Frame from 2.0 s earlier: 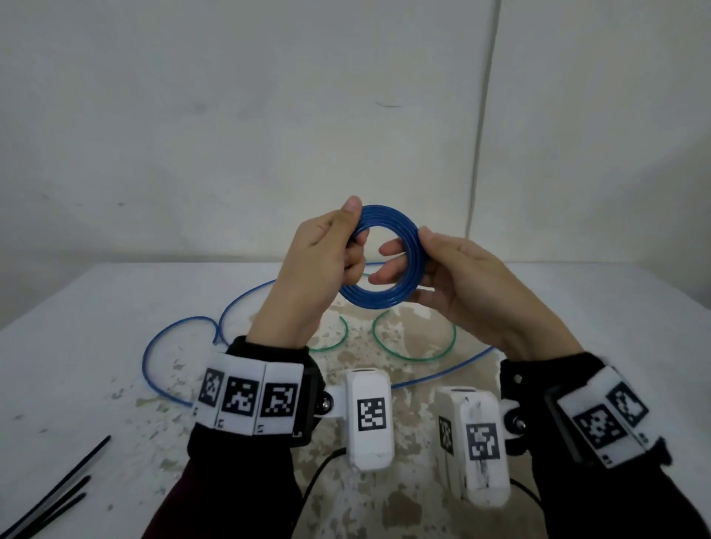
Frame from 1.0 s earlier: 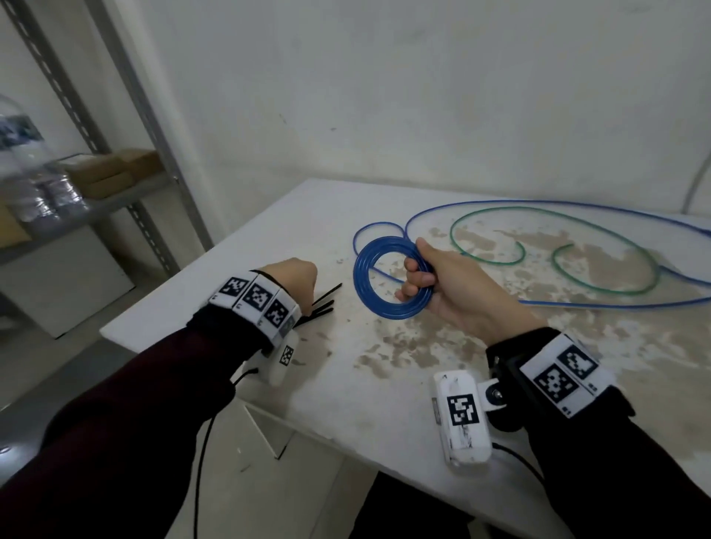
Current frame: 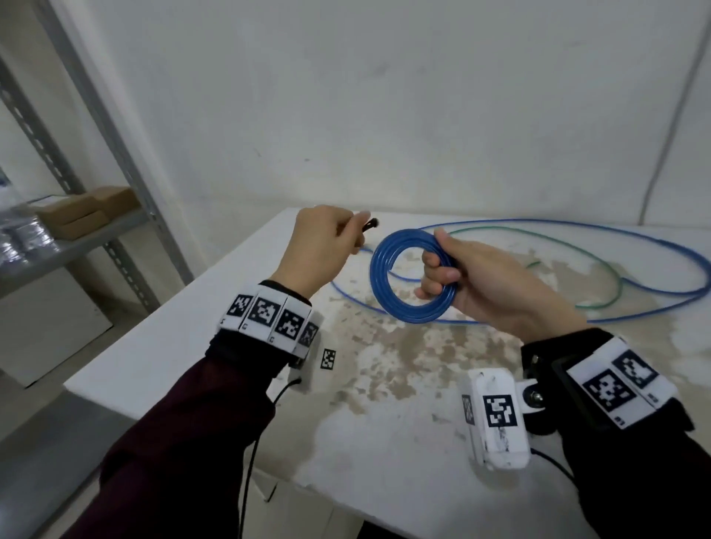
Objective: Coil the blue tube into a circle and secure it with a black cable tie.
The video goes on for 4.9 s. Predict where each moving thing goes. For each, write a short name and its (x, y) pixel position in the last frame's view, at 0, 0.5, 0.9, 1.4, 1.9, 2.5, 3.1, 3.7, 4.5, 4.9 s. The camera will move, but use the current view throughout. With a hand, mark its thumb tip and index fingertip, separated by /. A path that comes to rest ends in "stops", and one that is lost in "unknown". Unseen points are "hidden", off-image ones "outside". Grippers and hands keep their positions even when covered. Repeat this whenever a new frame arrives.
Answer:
blue tube: (414, 276) (548, 261) (572, 250) (578, 226) (551, 224) (551, 217) (552, 218) (561, 224) (550, 237) (561, 251)
black cable tie: (368, 226) (485, 192) (547, 214) (573, 193) (554, 196) (563, 179) (567, 178) (576, 180) (585, 196) (607, 190)
left hand: (364, 216)/(359, 246) (487, 187)/(482, 163) (539, 174)/(540, 170) (572, 177)/(571, 193) (546, 176)/(544, 190) (546, 167)/(550, 170) (547, 167)/(551, 173) (558, 172)/(560, 179) (574, 184)/(580, 191) (582, 198)/(587, 217)
right hand: (433, 228)/(430, 261) (544, 200)/(570, 242) (578, 194)/(589, 235) (592, 176)/(586, 219) (572, 203)/(569, 166) (575, 167)/(575, 210) (581, 168)/(579, 211) (587, 171)/(590, 210) (585, 171)/(578, 179) (628, 151)/(625, 160)

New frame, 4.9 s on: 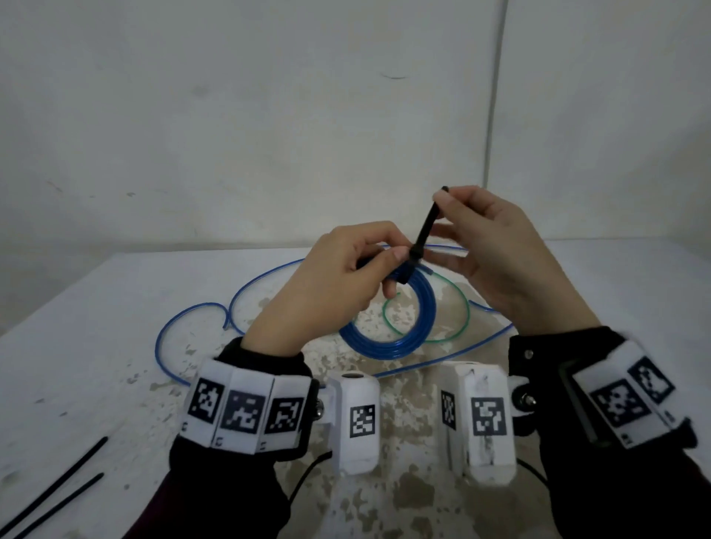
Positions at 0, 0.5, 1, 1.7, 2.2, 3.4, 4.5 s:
blue tube: (388, 310) (396, 300) (401, 301) (408, 302) (416, 300) outside outside
black cable tie: (422, 237) (424, 211) (424, 202) (419, 203) (430, 201) outside outside
left hand: (398, 249)/(407, 268) (396, 235)/(403, 259) (397, 233)/(419, 245) (417, 230)/(407, 263) (415, 231)/(425, 258) (539, 315)/(573, 328) (510, 343)/(535, 350)
right hand: (434, 194)/(432, 205) (417, 205)/(426, 217) (405, 211)/(419, 224) (404, 208)/(418, 224) (416, 206)/(432, 222) outside outside

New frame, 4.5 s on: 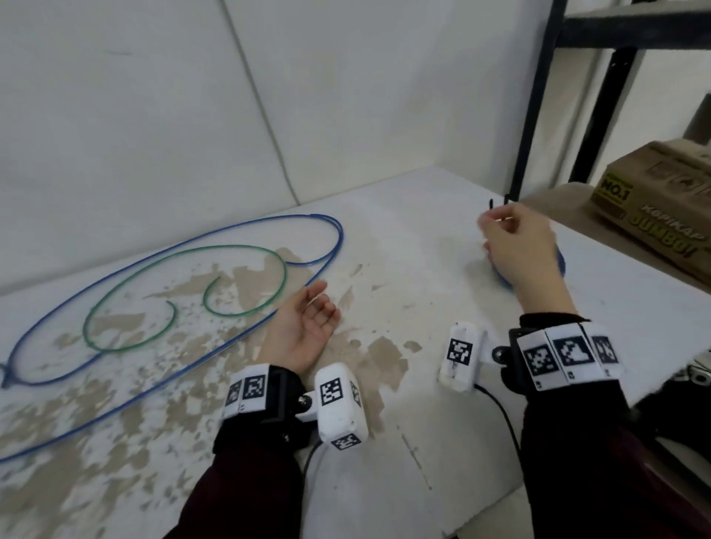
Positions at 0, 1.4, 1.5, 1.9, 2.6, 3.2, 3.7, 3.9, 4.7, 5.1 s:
blue tube: (178, 372) (272, 250) (257, 258) (227, 262) (216, 259) (219, 253) (205, 251) (204, 247) (168, 236) (163, 237)
left hand: (310, 287)/(325, 286) (98, 201)/(122, 211) (111, 225)/(127, 243) (37, 183)/(64, 197) (115, 193)/(129, 228) (92, 191)/(113, 218) (127, 208)/(151, 234) (127, 209)/(136, 239) (79, 194)/(88, 218) (66, 191)/(75, 218)
right hand: (485, 215)/(482, 218) (172, 135)/(173, 172) (162, 138)/(161, 178) (165, 181)/(145, 208) (124, 187)/(131, 221) (139, 184)/(131, 219) (142, 195)/(149, 232) (147, 186)/(152, 224) (135, 188)/(128, 214) (117, 180)/(118, 219)

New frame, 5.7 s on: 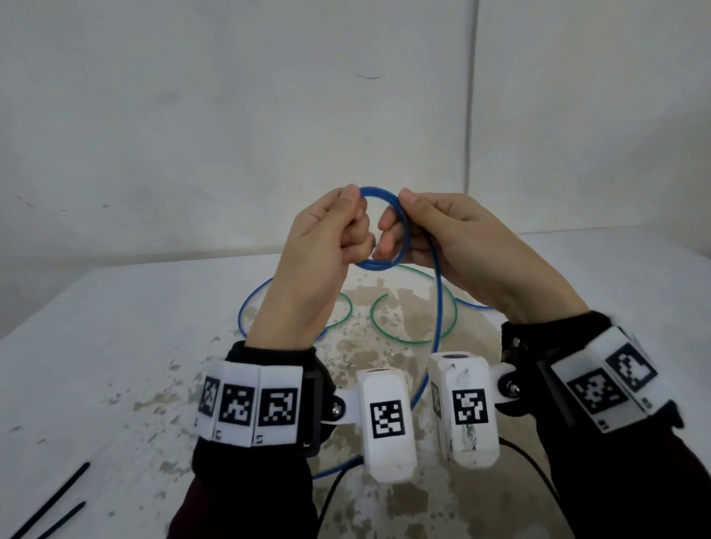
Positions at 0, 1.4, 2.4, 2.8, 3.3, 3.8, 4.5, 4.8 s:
blue tube: (400, 247) (398, 252) (384, 239) (392, 251) (388, 246) (381, 233) (383, 239) (367, 226)
left hand: (352, 191)/(348, 223) (367, 200)/(371, 238) (351, 188)/(354, 231) (366, 196)/(362, 242) (356, 199)/(364, 233) (349, 191)/(359, 228) (357, 199)/(360, 238) (330, 185)/(345, 224)
right hand: (401, 191)/(382, 231) (398, 194)/(405, 235) (399, 187)/(389, 226) (398, 190)/(400, 231) (398, 189)/(386, 232) (396, 189)/(375, 225) (400, 184)/(398, 227) (394, 187)/(372, 225)

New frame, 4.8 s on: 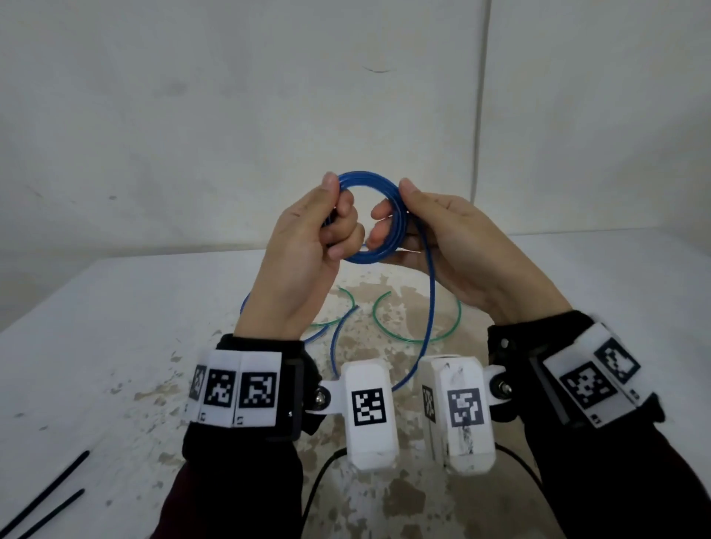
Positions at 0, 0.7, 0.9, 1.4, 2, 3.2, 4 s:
blue tube: (370, 221) (374, 233) (382, 232) (378, 230) (375, 233) (379, 249) (368, 229)
left hand: (333, 179)/(347, 218) (349, 191)/(356, 228) (351, 187)/(362, 224) (352, 190)/(362, 224) (350, 190)/(358, 228) (367, 198)/(349, 241) (340, 181)/(352, 220)
right hand: (398, 181)/(375, 220) (397, 187)/(377, 229) (402, 184)/(391, 225) (394, 185)/(381, 227) (391, 189)/(376, 228) (390, 186)/(396, 235) (397, 191)/(375, 227)

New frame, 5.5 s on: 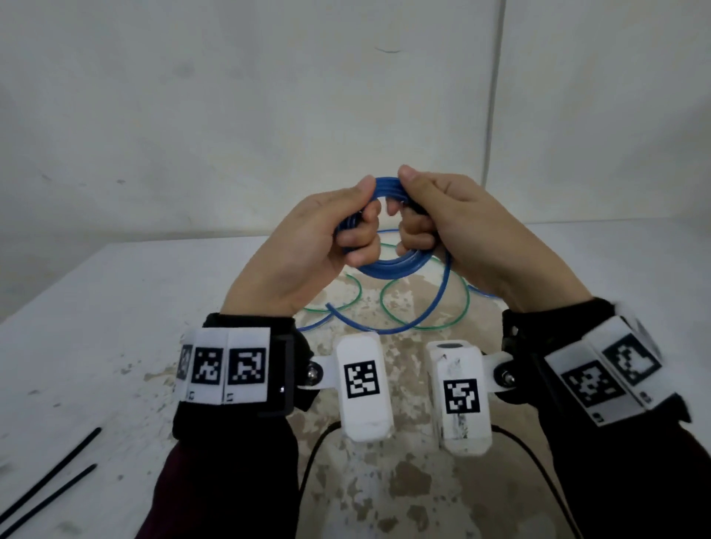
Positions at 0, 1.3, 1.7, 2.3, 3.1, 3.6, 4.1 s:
blue tube: (387, 229) (389, 226) (366, 197) (384, 235) (364, 214) (373, 230) (327, 275)
left hand: (369, 177)/(365, 220) (370, 175)/(372, 216) (329, 150)/(342, 193) (367, 182)/(361, 221) (335, 161)/(341, 206) (348, 178)/(352, 222) (280, 222)/(310, 270)
right hand: (399, 167)/(392, 210) (405, 164)/(393, 202) (406, 168)/(375, 193) (399, 177)/(385, 206) (400, 174)/(374, 210) (397, 180)/(392, 218) (344, 221)/(340, 260)

